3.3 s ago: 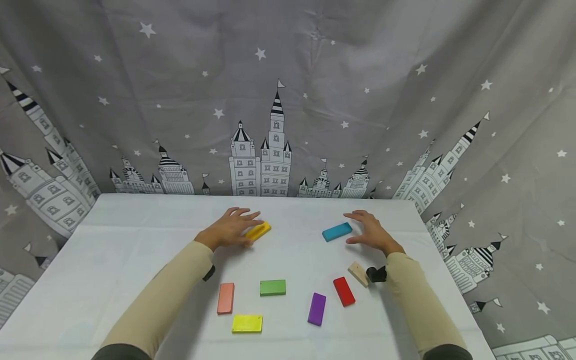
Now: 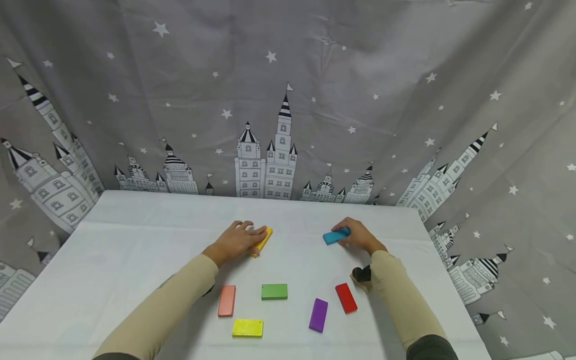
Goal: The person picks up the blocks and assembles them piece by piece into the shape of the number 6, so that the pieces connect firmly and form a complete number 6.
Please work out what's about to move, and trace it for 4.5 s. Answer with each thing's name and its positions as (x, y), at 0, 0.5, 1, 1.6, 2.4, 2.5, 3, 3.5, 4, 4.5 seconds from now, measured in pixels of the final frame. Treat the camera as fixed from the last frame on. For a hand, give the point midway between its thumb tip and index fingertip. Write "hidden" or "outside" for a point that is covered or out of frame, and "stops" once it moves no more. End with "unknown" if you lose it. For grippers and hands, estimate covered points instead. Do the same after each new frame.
blue block: (337, 235) (325, 231) (311, 227) (299, 223) (287, 221) (286, 221) (281, 219) stops
right hand: (324, 236) (314, 232) (301, 227) (290, 223) (278, 221) (277, 221) (271, 220) (271, 221) (271, 220) (276, 217)

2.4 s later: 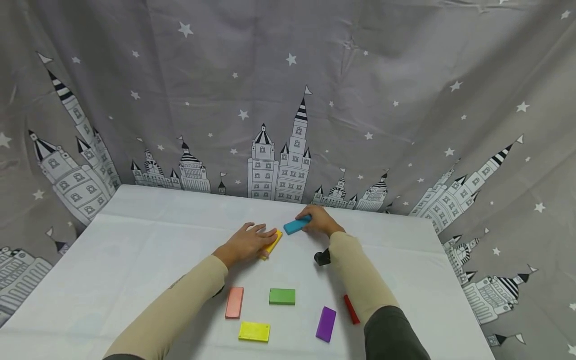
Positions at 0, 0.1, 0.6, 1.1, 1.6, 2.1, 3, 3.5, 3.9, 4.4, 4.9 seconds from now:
green block: (283, 297) (283, 297) (283, 297) (283, 297) (283, 297) (283, 297) (283, 297) (283, 297) (283, 297) (291, 292) (291, 286)
right hand: (289, 224) (288, 224) (282, 223) (282, 223) (282, 223) (287, 220) (291, 235) (281, 261) (279, 286) (279, 293) (280, 287)

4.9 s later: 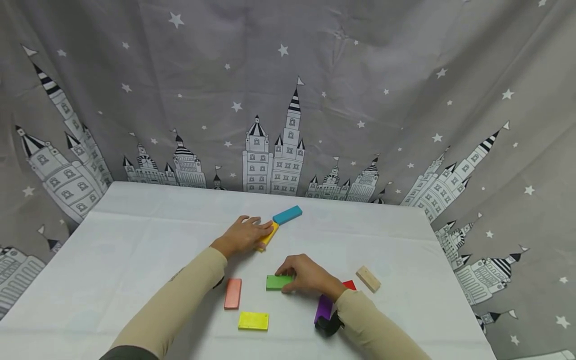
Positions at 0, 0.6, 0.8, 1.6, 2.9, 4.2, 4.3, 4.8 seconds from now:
green block: (280, 283) (275, 269) (272, 265) (268, 257) stops
right hand: (268, 283) (263, 269) (260, 265) (258, 257) (259, 257) (334, 253) (339, 257) (351, 270)

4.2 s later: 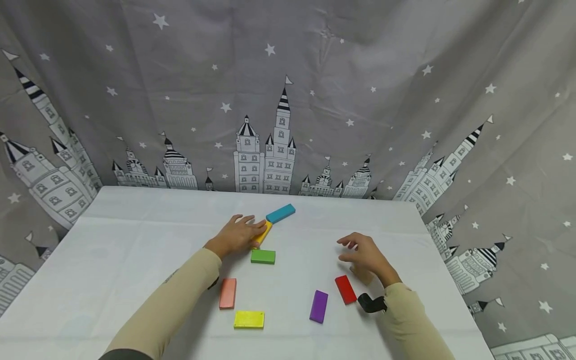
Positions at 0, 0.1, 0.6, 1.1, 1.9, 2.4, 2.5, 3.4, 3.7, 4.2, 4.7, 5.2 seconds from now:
natural wood block: (362, 273) (362, 273) (362, 272) (362, 273) (351, 263) (336, 259) (333, 259) (308, 256) (302, 256) (293, 256) (287, 258) (286, 258)
right hand: (327, 250) (332, 254) (344, 267) (345, 269) (334, 263) (319, 258) (316, 257) (291, 254) (286, 255) (277, 256) (271, 256) (270, 256)

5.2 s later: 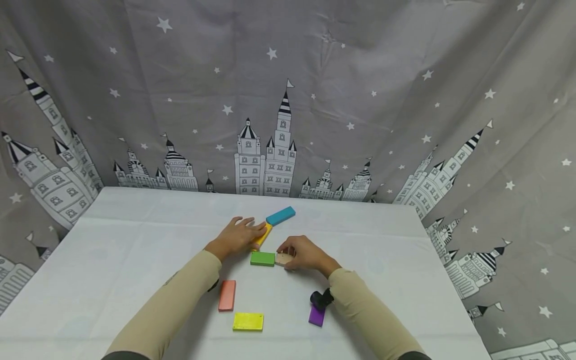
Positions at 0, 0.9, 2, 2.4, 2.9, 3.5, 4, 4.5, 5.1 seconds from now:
red block: (345, 292) (345, 292) (345, 292) (345, 292) (345, 292) (346, 290) (336, 285) (322, 276) (311, 272)
right hand: (270, 259) (270, 259) (290, 261) (311, 272) (327, 286) (327, 287) (318, 282) (304, 274) (294, 270)

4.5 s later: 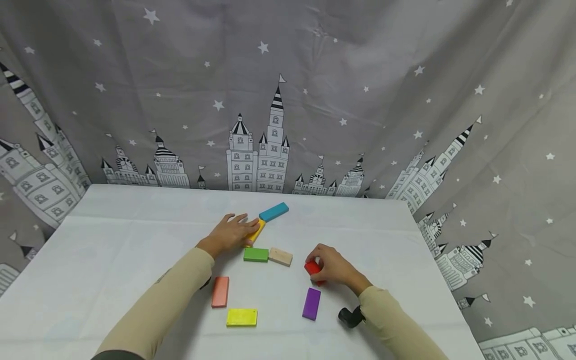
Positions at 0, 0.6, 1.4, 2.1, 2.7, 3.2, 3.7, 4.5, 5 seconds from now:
red block: (315, 272) (305, 269) (301, 269) (300, 270) (300, 269) (300, 269) (300, 269) hidden hidden
purple block: (311, 304) (311, 304) (311, 304) (311, 304) (311, 304) (311, 304) (311, 302) (298, 300) (295, 295)
right hand: (297, 270) (287, 266) (283, 265) (288, 270) (289, 270) (299, 289) (297, 304) (286, 303) (280, 298)

